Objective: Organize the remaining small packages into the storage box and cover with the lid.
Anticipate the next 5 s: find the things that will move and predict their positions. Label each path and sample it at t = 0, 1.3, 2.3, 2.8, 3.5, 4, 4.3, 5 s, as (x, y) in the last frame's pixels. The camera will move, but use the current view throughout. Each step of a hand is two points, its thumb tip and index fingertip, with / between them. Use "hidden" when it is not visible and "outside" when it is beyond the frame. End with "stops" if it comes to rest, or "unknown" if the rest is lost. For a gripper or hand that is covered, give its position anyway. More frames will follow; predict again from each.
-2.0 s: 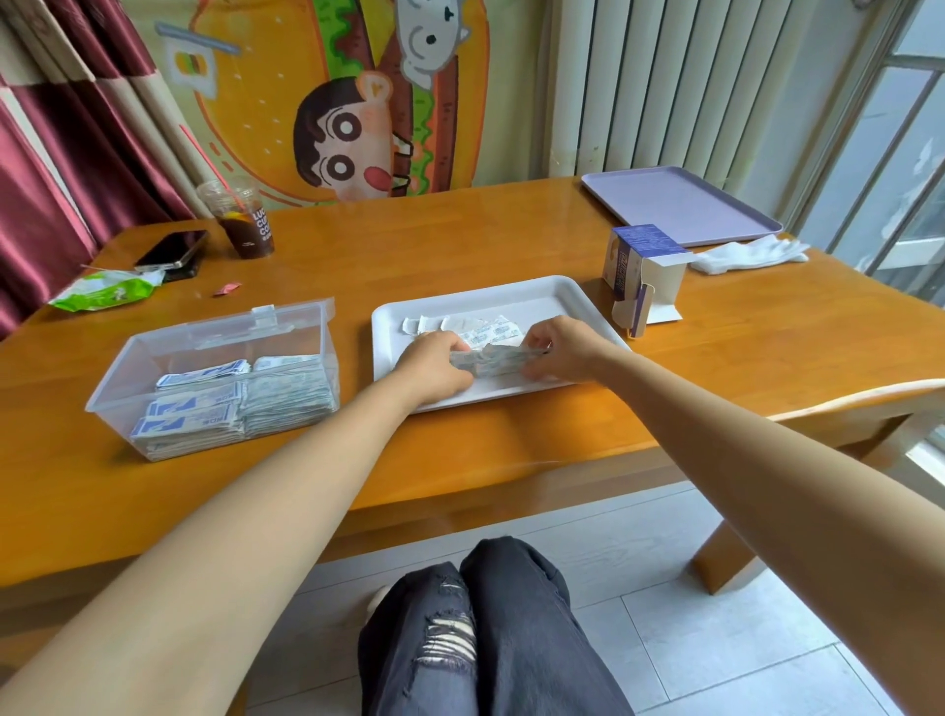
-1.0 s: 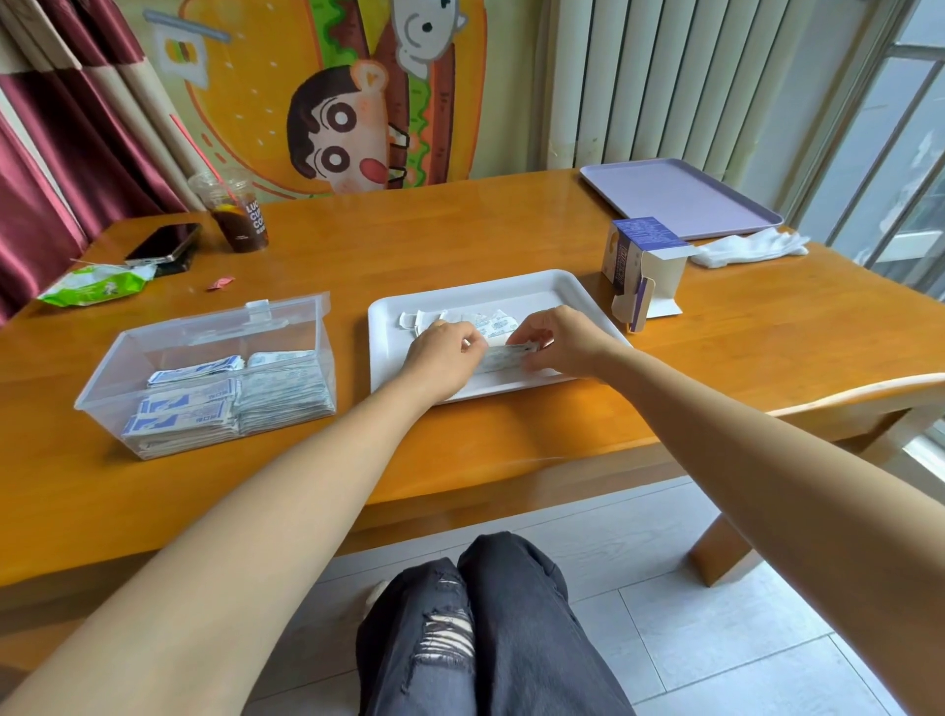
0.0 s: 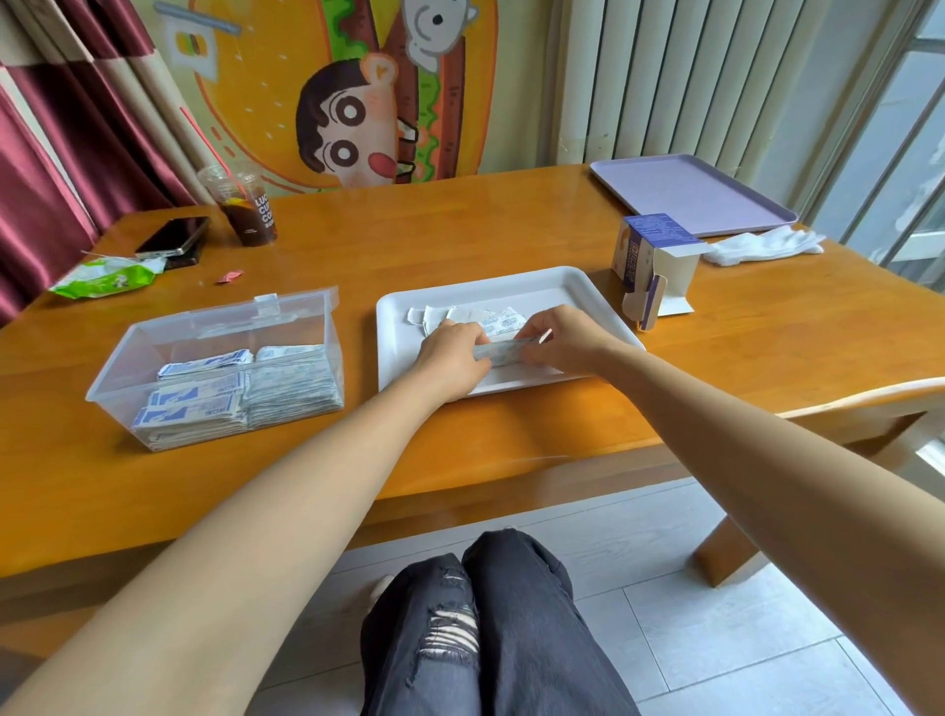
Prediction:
stack of pale bandage packets: (503, 351) (281, 310) (299, 347) (274, 354) (263, 360) (269, 358) (278, 357) (266, 353)
left hand: (483, 354)/(484, 341) (256, 316)/(272, 308) (278, 352)/(274, 350) (260, 325)/(268, 330) (234, 370)/(242, 364) (248, 369)/(241, 361) (270, 365)/(271, 355) (280, 351)/(267, 340)
right hand: (516, 348)/(516, 342) (294, 304)/(294, 303) (267, 308)/(279, 338) (275, 322)/(278, 365) (271, 378)/(268, 353) (276, 350)/(274, 349) (287, 349)/(277, 351) (280, 356)/(291, 365)

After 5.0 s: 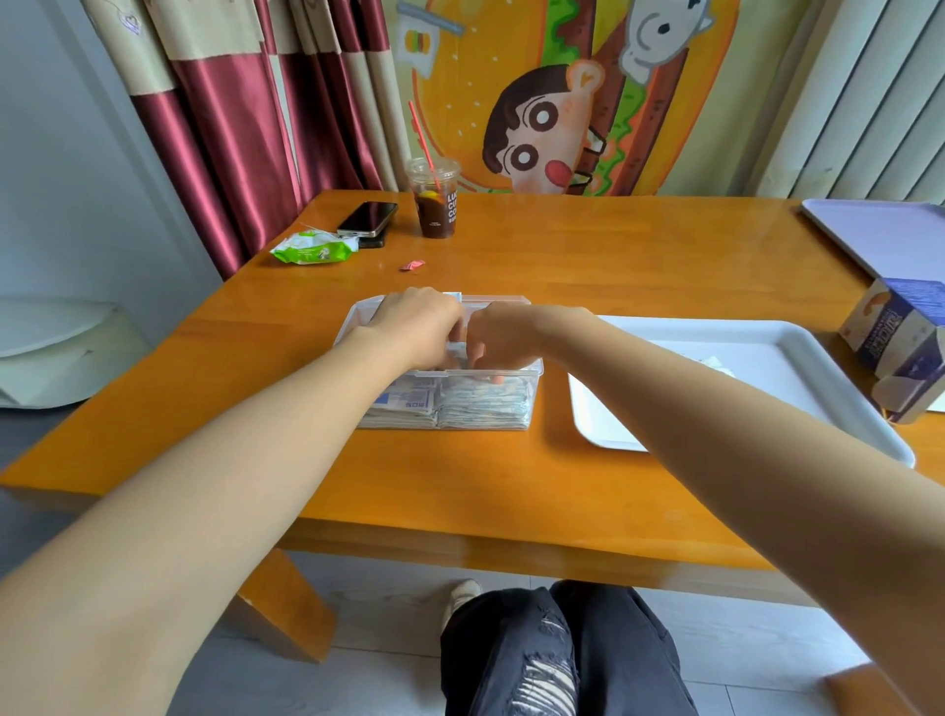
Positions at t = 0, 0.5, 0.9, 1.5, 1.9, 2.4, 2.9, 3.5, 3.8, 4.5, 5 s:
stack of pale bandage packets: (461, 354) (470, 355) (509, 357) stops
single white bandage packet: hidden hidden hidden (675, 377) (698, 360) (717, 350) (712, 366) (709, 361) (651, 319) (476, 390) (477, 392)
left hand: (475, 356)/(461, 341) (457, 360)/(450, 358) (521, 284)/(528, 296) (643, 389)/(645, 361) (655, 388)/(661, 376) (683, 387)/(668, 358) (703, 328)/(693, 357) (701, 361)/(692, 354) (634, 304)/(635, 309) (451, 384)/(436, 369) (496, 357)/(494, 373)
right hand: (474, 361)/(477, 371) (472, 352)/(476, 361) (565, 278)/(551, 292) (676, 401)/(679, 365) (690, 381)/(700, 371) (727, 352)/(712, 347) (740, 363)/(714, 348) (737, 361)/(727, 352) (682, 321)/(679, 322) (521, 332)/(515, 334) (516, 336)/(510, 343)

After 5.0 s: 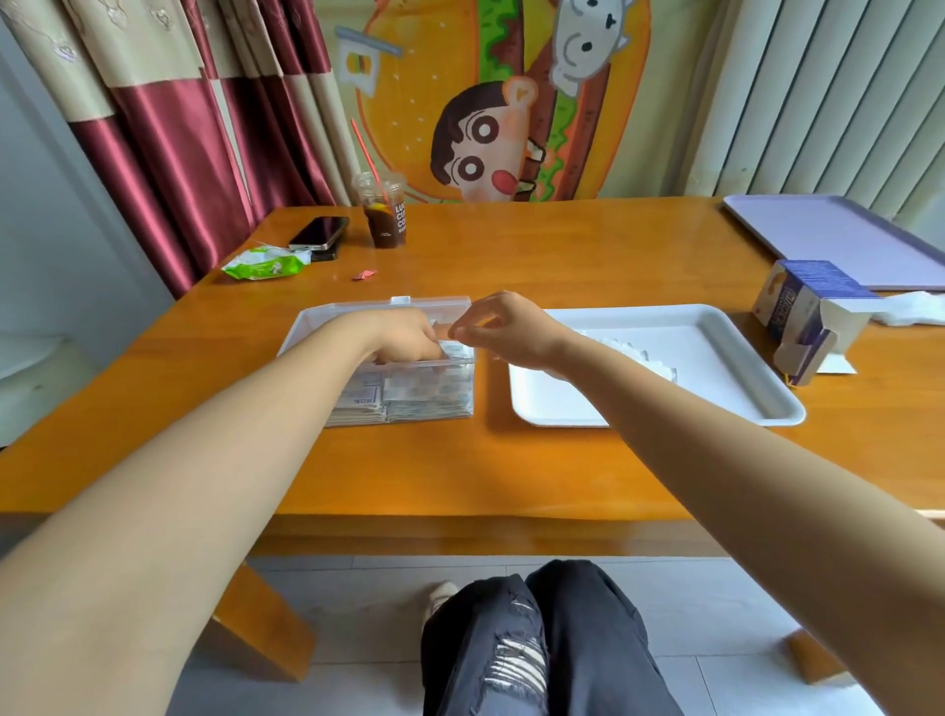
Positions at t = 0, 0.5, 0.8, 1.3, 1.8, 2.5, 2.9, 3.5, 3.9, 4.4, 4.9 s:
bunch of blue-and-white bandage packets: (641, 360) (641, 360) (641, 360) (641, 360) (641, 360) (641, 360) (641, 360) (641, 360) (621, 344) stops
left hand: (439, 352)/(440, 368) (440, 367)/(435, 375) (448, 377)/(443, 371) (451, 388)/(443, 383) (449, 365)/(457, 368) (446, 304)/(441, 319) (582, 341)/(588, 335) (552, 335)/(558, 316) (568, 335)/(576, 315) (576, 376)/(575, 346) (575, 381)/(567, 365)
right hand: (454, 329)/(451, 337) (453, 329)/(451, 335) (455, 329)/(450, 334) (455, 329)/(450, 333) (458, 329)/(453, 332) (481, 312)/(470, 304) (608, 363)/(618, 332) (601, 380)/(601, 327) (590, 378)/(586, 323) (592, 380)/(584, 346) (593, 381)/(587, 358)

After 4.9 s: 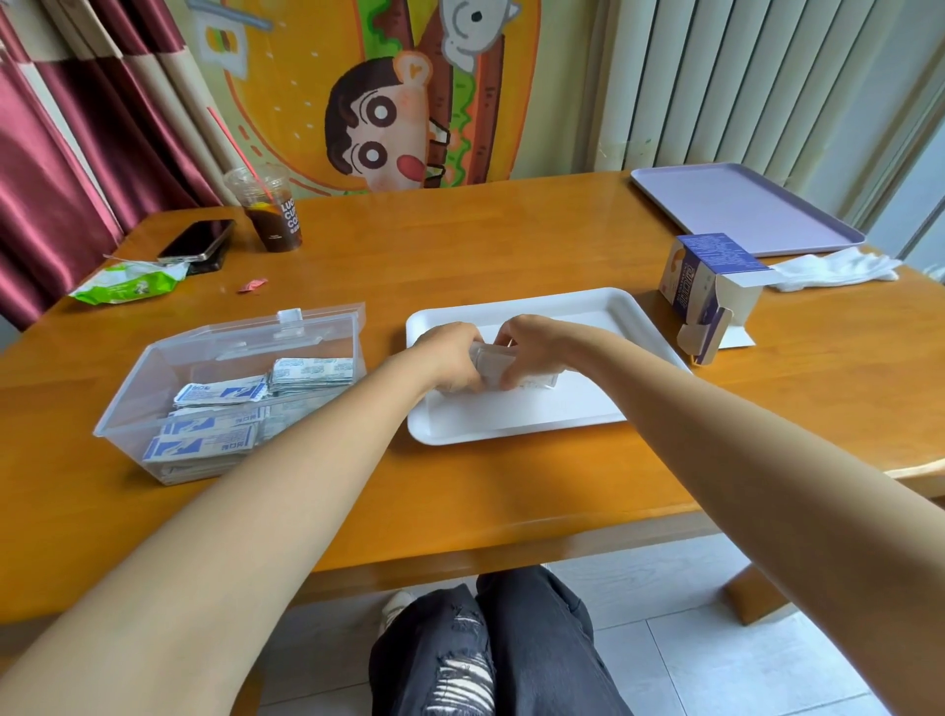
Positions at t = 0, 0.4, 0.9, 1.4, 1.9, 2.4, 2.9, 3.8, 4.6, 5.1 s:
bunch of blue-and-white bandage packets: (496, 363) (495, 365) (513, 376) (524, 389) (529, 371) (530, 374) (520, 375) (484, 345) (502, 346) (508, 346)
left hand: (484, 385)/(476, 368) (486, 382)/(478, 361) (482, 369)/(487, 355) (502, 384)/(488, 367) (512, 372)/(493, 354) (487, 372)/(485, 358) (517, 363)/(534, 362) (486, 349)/(491, 329) (504, 336)/(497, 328) (514, 338)/(500, 331)
right hand: (501, 384)/(496, 358) (502, 386)/(496, 362) (514, 377)/(514, 356) (528, 393)/(520, 363) (520, 369)/(517, 342) (500, 365)/(509, 362) (515, 345)/(516, 313) (494, 347)/(487, 336) (514, 333)/(512, 326) (517, 339)/(518, 329)

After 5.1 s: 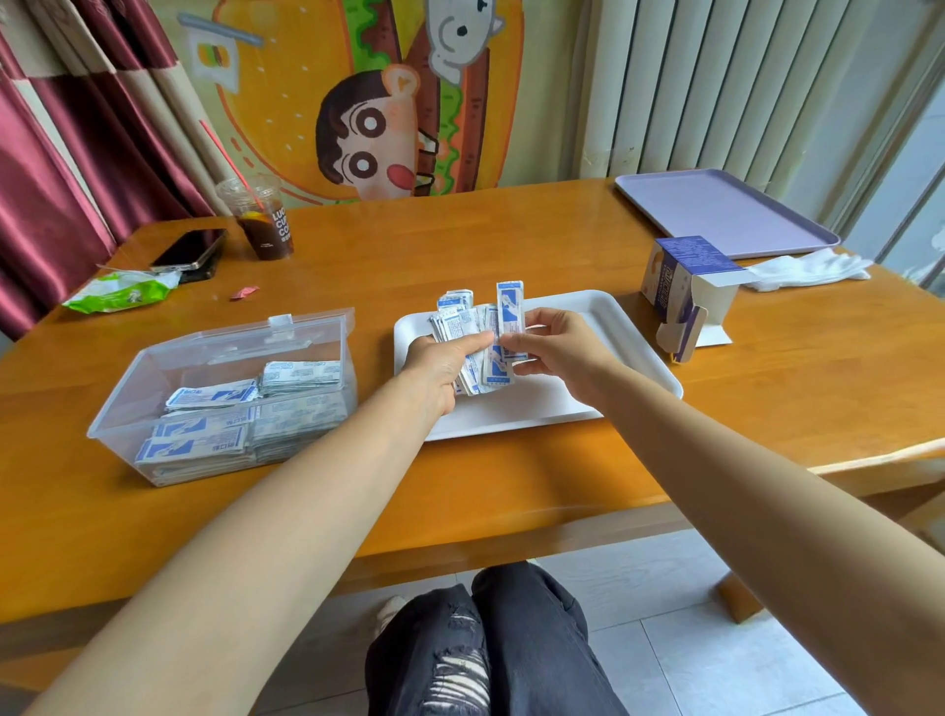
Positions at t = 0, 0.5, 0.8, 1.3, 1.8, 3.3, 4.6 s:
bunch of blue-and-white bandage packets: (478, 340) (489, 343) (490, 345) (478, 345) (481, 345) (502, 333) (476, 373)
left hand: (498, 338)/(485, 333) (497, 338)/(483, 335) (488, 331)/(493, 333) (478, 339)/(486, 337) (487, 335)/(492, 334) (496, 331)/(499, 323) (453, 378)/(457, 346)
right hand: (501, 339)/(503, 330) (523, 342)/(515, 340) (514, 351)/(520, 349) (523, 342)/(523, 345) (497, 354)/(500, 356) (517, 342)/(522, 343) (483, 388)/(483, 360)

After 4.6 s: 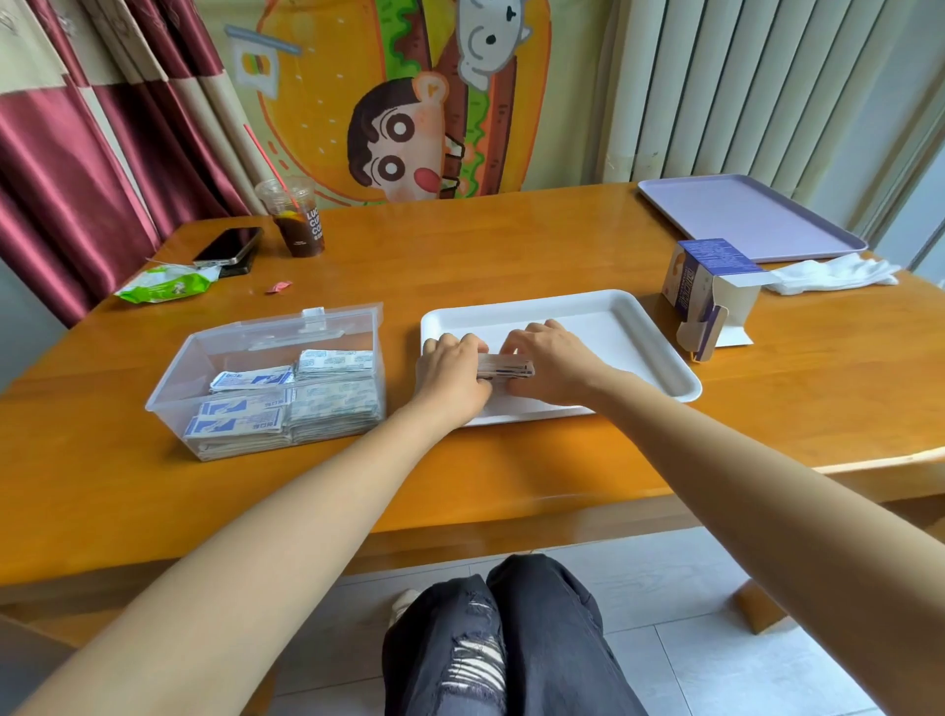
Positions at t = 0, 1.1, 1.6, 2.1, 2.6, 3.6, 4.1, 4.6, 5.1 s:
bunch of blue-and-white bandage packets: (499, 366) (504, 365) (503, 364) (499, 320) (333, 313) (241, 382) (256, 378) (250, 361) (263, 372)
left hand: (476, 370)/(481, 340) (485, 376)/(478, 357) (471, 363)/(470, 354) (472, 317)/(477, 318) (293, 309)/(327, 315) (176, 366)/(172, 346) (230, 378)/(239, 376) (192, 338)/(219, 341) (239, 366)/(241, 360)
right hand: (505, 381)/(506, 354) (521, 362)/(502, 356) (520, 365)/(509, 355) (518, 320)/(504, 319) (342, 304)/(341, 301) (273, 382)/(283, 369) (265, 383)/(284, 375) (281, 343)/(288, 347) (273, 359)/(283, 356)

